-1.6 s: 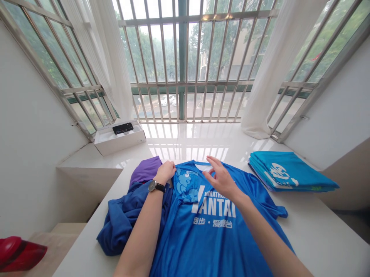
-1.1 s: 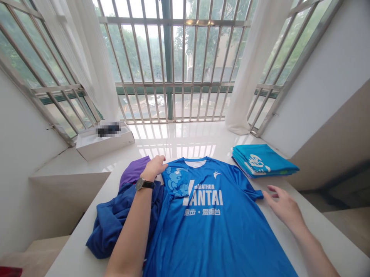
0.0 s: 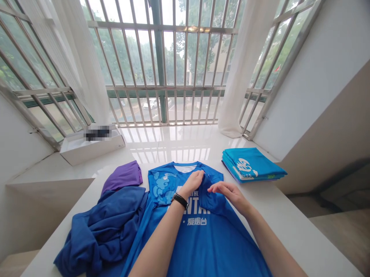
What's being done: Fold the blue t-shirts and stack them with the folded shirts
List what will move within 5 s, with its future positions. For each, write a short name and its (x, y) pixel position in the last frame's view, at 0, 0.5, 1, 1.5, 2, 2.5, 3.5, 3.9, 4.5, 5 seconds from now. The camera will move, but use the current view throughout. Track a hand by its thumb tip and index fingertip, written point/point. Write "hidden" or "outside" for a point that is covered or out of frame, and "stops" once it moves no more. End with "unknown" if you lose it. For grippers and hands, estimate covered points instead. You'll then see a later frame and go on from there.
left hand: (204, 170)/(206, 177) (204, 180)/(205, 172) (207, 182)/(204, 172) (202, 176)/(200, 170) (202, 178)/(201, 173) (204, 178)/(205, 172) (197, 176)/(200, 172) (199, 176)/(199, 169) (180, 171)/(174, 163) (179, 168)/(174, 160)
right hand: (217, 184)/(213, 191) (218, 171)/(217, 169) (217, 170)/(217, 170) (218, 172)/(215, 170) (219, 175)/(217, 174) (218, 173)/(216, 173) (216, 170)/(217, 172) (217, 169)/(217, 171) (204, 170)/(205, 166) (205, 168)/(206, 163)

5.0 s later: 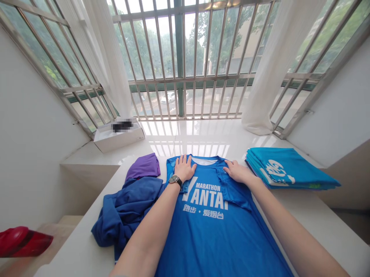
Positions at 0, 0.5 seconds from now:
left hand: (195, 164)/(190, 156) (212, 181)/(205, 168)
right hand: (225, 166)/(225, 161) (249, 208)/(250, 195)

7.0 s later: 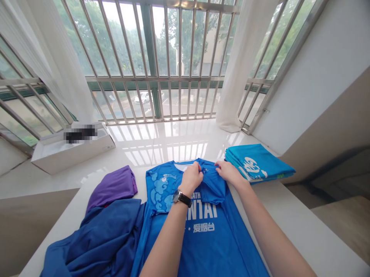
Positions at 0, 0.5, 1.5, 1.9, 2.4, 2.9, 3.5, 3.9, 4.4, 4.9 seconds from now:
blue Yantai Marathon t-shirt: (194, 229) (195, 231) (192, 230) (192, 230) (194, 230) (193, 228) (193, 229) (193, 230) (194, 227) (192, 237)
left hand: (199, 173)/(200, 171) (198, 174)/(204, 173) (192, 176)/(192, 178) (189, 177)/(189, 179) (199, 198)/(204, 195) (208, 213)/(207, 212) (209, 200)/(203, 184) (210, 202)/(200, 181) (210, 207)/(200, 180) (176, 217)/(172, 203)
right hand: (217, 168)/(215, 166) (219, 169)/(216, 168) (219, 162)/(216, 163) (214, 166)/(211, 166) (211, 168)/(209, 169) (211, 176)/(209, 176) (214, 183)/(211, 181) (214, 195)/(211, 188) (214, 207)/(209, 187) (217, 192)/(212, 181)

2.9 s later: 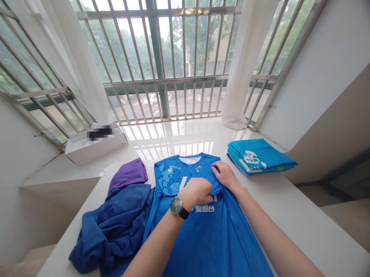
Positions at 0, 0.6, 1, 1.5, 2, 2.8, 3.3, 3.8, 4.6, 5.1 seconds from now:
left hand: (208, 197)/(208, 197) (210, 188)/(206, 175) (211, 189)/(203, 172) (211, 193)/(203, 171) (180, 198)/(177, 188) (180, 205)/(178, 198) (174, 196)/(173, 195) (172, 192)/(172, 192) (169, 190)/(173, 188) (169, 190)/(173, 188)
right hand: (213, 168)/(212, 169) (215, 174)/(213, 172) (216, 184)/(213, 179) (215, 195)/(211, 178) (217, 181)/(214, 173) (192, 182)/(194, 170) (172, 162)/(173, 159) (175, 166)/(179, 171) (171, 165)/(171, 166) (172, 171)/(174, 174)

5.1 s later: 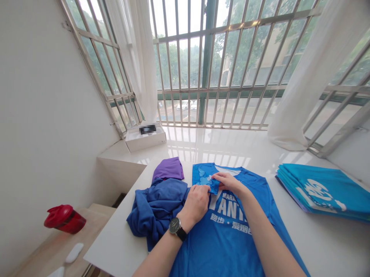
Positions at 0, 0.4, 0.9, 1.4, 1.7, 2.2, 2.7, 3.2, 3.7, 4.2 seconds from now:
left hand: (207, 193)/(212, 192) (209, 194)/(214, 192) (210, 203)/(210, 194) (207, 203)/(209, 203) (205, 202)/(208, 203) (208, 194)/(208, 195) (212, 205)/(209, 200) (204, 164)/(205, 166) (205, 165)/(202, 167) (208, 164)/(206, 166)
right hand: (211, 176)/(211, 179) (216, 169)/(216, 173) (218, 177)/(220, 179) (217, 180)/(219, 180) (217, 180)/(219, 180) (218, 179)/(220, 178) (221, 187)/(223, 186) (222, 187)/(225, 187) (222, 185)/(227, 189) (224, 186)/(229, 187)

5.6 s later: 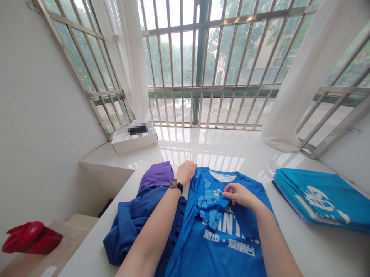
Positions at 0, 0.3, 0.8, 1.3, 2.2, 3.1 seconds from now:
left hand: (196, 165)/(193, 167) (196, 168)/(193, 170) (197, 169)/(196, 171) (197, 169)/(195, 168) (209, 178)/(208, 176) (203, 177)/(201, 178)
right hand: (221, 195)/(225, 195) (221, 194)/(225, 195) (220, 193)/(225, 195) (223, 194)/(227, 196) (228, 189)/(225, 188) (222, 189)/(224, 192)

